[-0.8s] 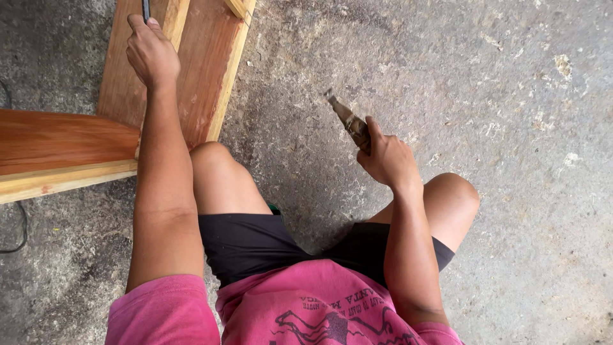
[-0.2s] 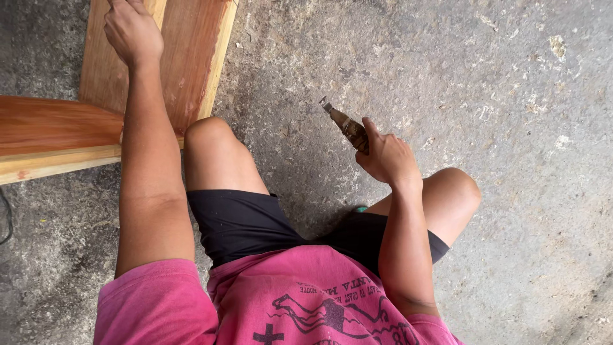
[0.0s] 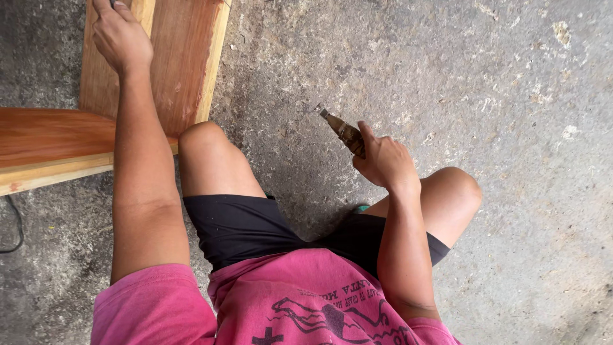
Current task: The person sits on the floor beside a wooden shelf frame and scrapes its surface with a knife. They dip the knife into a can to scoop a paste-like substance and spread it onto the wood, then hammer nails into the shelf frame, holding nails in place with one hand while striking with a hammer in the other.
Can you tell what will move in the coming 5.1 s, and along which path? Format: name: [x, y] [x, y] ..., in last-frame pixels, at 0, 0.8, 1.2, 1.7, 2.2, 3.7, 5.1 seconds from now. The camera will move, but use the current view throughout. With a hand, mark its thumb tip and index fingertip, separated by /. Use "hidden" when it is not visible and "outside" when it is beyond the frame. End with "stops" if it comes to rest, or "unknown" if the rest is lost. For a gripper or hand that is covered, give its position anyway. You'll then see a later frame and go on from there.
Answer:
claw hammer with worn brown handle: [345, 132] [338, 141] [335, 142] [338, 140] [349, 132] [343, 110] [356, 113]
thin dark metal nail punch: [112, 4] [94, 2] [84, 0] hidden hidden [268, 77] [266, 92]
left hand: outside [94, 2]/outside [83, 2]/[85, 3] [86, 0]/[95, 6] [132, 14]/[126, 20] [270, 83]/[276, 99] [271, 99]/[283, 100]
right hand: [361, 160]/[363, 119] [353, 169]/[356, 130] [352, 170]/[354, 133] [355, 168]/[357, 131] [363, 156]/[365, 120] [359, 130]/[359, 98] [369, 134]/[366, 103]

